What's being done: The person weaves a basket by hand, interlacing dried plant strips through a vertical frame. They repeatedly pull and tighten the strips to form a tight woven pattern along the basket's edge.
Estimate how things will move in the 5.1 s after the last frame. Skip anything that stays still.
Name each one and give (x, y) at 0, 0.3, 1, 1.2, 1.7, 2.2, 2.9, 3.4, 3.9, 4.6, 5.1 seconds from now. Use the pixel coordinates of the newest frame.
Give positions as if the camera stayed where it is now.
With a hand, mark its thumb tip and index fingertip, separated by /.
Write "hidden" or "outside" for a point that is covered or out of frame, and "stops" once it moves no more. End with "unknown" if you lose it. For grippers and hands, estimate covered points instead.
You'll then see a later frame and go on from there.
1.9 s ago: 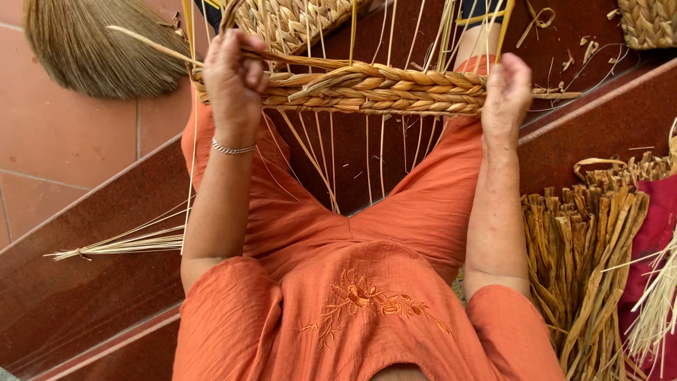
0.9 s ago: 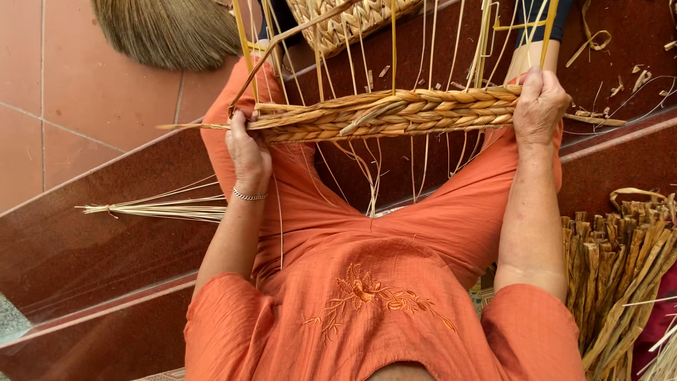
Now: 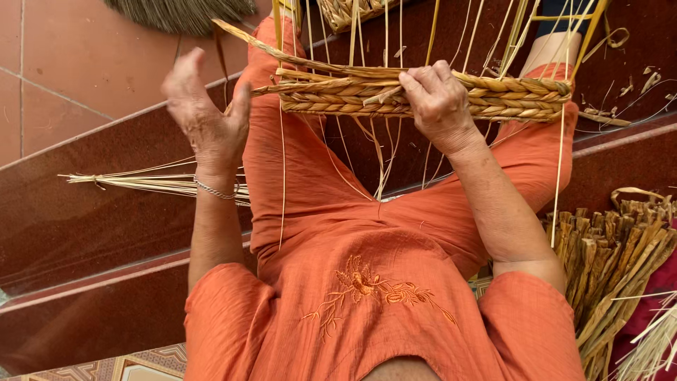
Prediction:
partly woven basket on yellow frame: (421, 93) (418, 93) (417, 96) (423, 96) (410, 99) (422, 101) (417, 100) (452, 94) (477, 93) (493, 94) (498, 95)
single dried plant strip: hidden hidden hidden hidden hidden hidden hidden hidden hidden (641, 289) (641, 273)
left hand: (242, 80)/(198, 55) (347, 110)/(351, 93) (309, 94)/(304, 94) (297, 126)/(283, 136) (375, 66)/(376, 55) (369, 99)/(382, 100) (329, 98)/(322, 94) (383, 85)/(381, 80) (381, 84)/(383, 77) (404, 96)/(412, 89) (424, 107)/(434, 102)
right hand: (407, 78)/(401, 74) (406, 78)/(405, 78) (402, 83)/(405, 83) (406, 79)/(410, 80) (409, 76)/(407, 73) (400, 72)/(399, 73) (400, 66)/(399, 61) (476, 90)/(482, 73) (593, 256)/(611, 254) (647, 238)/(651, 238) (658, 213)/(651, 214)

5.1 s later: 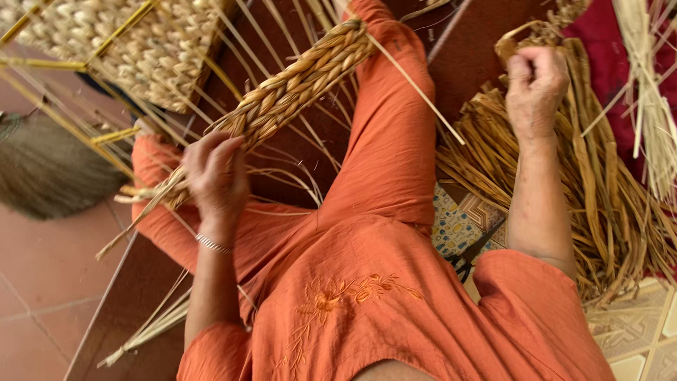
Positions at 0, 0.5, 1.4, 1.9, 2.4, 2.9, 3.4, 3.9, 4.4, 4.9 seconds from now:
partly woven basket on yellow frame: (286, 90) (220, 124) (194, 132) (209, 127) (192, 139) (200, 135) (212, 128) (185, 137) (210, 130) (218, 126)
single dried plant strip: (550, 116) (228, 195) (131, 179) (123, 184) (116, 180) (36, 231) hidden hidden hidden hidden
left hand: (240, 144)/(239, 137) (35, 239)/(70, 218) (191, 125)/(181, 127) (192, 131)/(182, 128) (166, 195)/(156, 209) (34, 201)/(25, 215) (179, 103)/(179, 109) (108, 170)/(137, 170) (152, 158)/(143, 157) (129, 234)/(100, 235)
right hand: (521, 57)/(517, 62) (253, 140)/(249, 135) (205, 127)/(204, 122) (200, 101)/(195, 91) (192, 125)/(182, 122) (195, 136)/(183, 129) (182, 121)/(176, 120) (186, 117)/(181, 115) (185, 122)/(194, 126) (190, 113)/(197, 114)

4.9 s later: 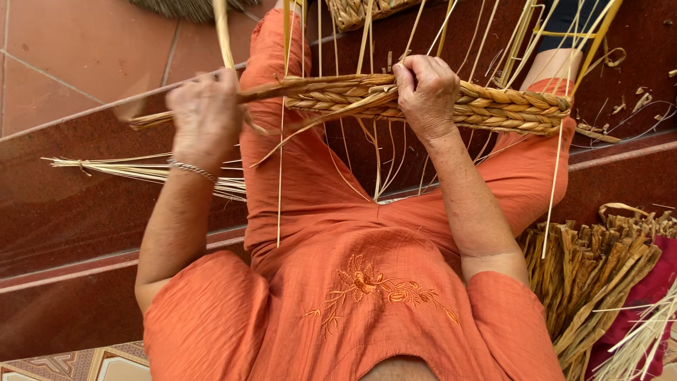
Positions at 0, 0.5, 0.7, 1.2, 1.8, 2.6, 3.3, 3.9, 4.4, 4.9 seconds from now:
left hand: (243, 106)/(219, 85) (312, 99)/(301, 101) (300, 35)/(312, 36) (364, 59)/(354, 65) (325, 72)/(354, 88) (300, 108)/(282, 112) (312, 91)/(315, 83) (363, 44)/(361, 46) (356, 42)/(361, 38) (300, 53)/(324, 65)
right hand: (398, 64)/(402, 70) (381, 94)/(378, 78) (378, 76)/(379, 74) (393, 70)/(392, 70) (378, 67)/(381, 68) (379, 67)/(383, 77) (379, 66)/(368, 60) (379, 74)/(378, 67) (378, 69)/(382, 64) (376, 62)/(376, 60)

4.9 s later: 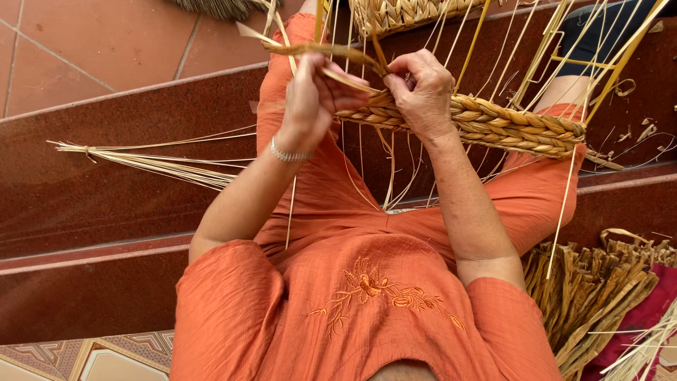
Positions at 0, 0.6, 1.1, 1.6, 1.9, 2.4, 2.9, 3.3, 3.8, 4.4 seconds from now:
left hand: (319, 56)/(342, 70) (338, 84)/(330, 85) (335, 107)/(335, 89) (290, 96)/(263, 90) (329, 91)/(332, 86) (332, 3)/(341, 15) (355, 75)/(354, 47) (341, 109)/(341, 98) (284, 96)/(290, 73) (343, 82)/(345, 76)
right hand: (391, 73)/(392, 71) (386, 75)/(387, 79) (382, 68)/(376, 66) (366, 100)/(368, 96) (382, 75)/(381, 74) (387, 74)/(382, 75) (375, 89)/(373, 89) (375, 73)/(379, 81) (376, 68)/(377, 58) (369, 74)/(368, 75)

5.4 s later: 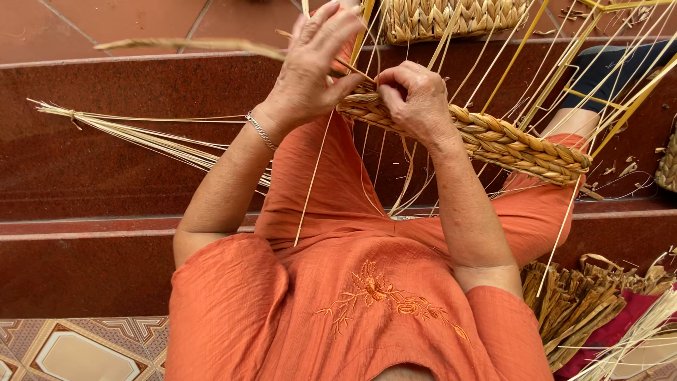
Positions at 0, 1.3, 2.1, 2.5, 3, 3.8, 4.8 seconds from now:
partly woven basket on yellow frame: (461, 127) (482, 129) (472, 131) (468, 129) (473, 136) (461, 139) (462, 136)
left hand: (359, 70)/(356, 27) (337, 51)/(333, 37) (324, 43)/(339, 69) (352, 68)/(345, 52) (351, 106)/(347, 83) (339, 31)/(333, 15) (340, 49)/(349, 31)
right hand: (383, 80)/(381, 81) (388, 72)/(390, 75) (381, 70)/(379, 69) (380, 77)/(379, 79) (390, 64)/(388, 56) (376, 69)/(387, 48) (372, 74)/(369, 59)

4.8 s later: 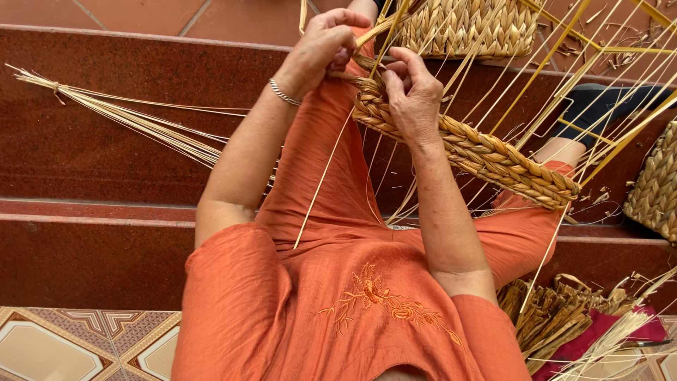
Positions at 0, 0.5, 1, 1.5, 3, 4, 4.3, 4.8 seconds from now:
left hand: (358, 42)/(368, 26) (287, 10)/(303, 23) outside/(335, 11) (358, 75)/(349, 79) (373, 63)/(374, 60) (393, 55)/(392, 46) (384, 62)/(394, 50) (391, 50)/(388, 45)
right hand: (387, 73)/(386, 57) (390, 74)/(385, 60) (378, 67)/(376, 46) (394, 62)/(391, 54) (395, 36)/(397, 32) (388, 150)/(378, 144) (405, 83)/(401, 82) (400, 76)/(399, 61)

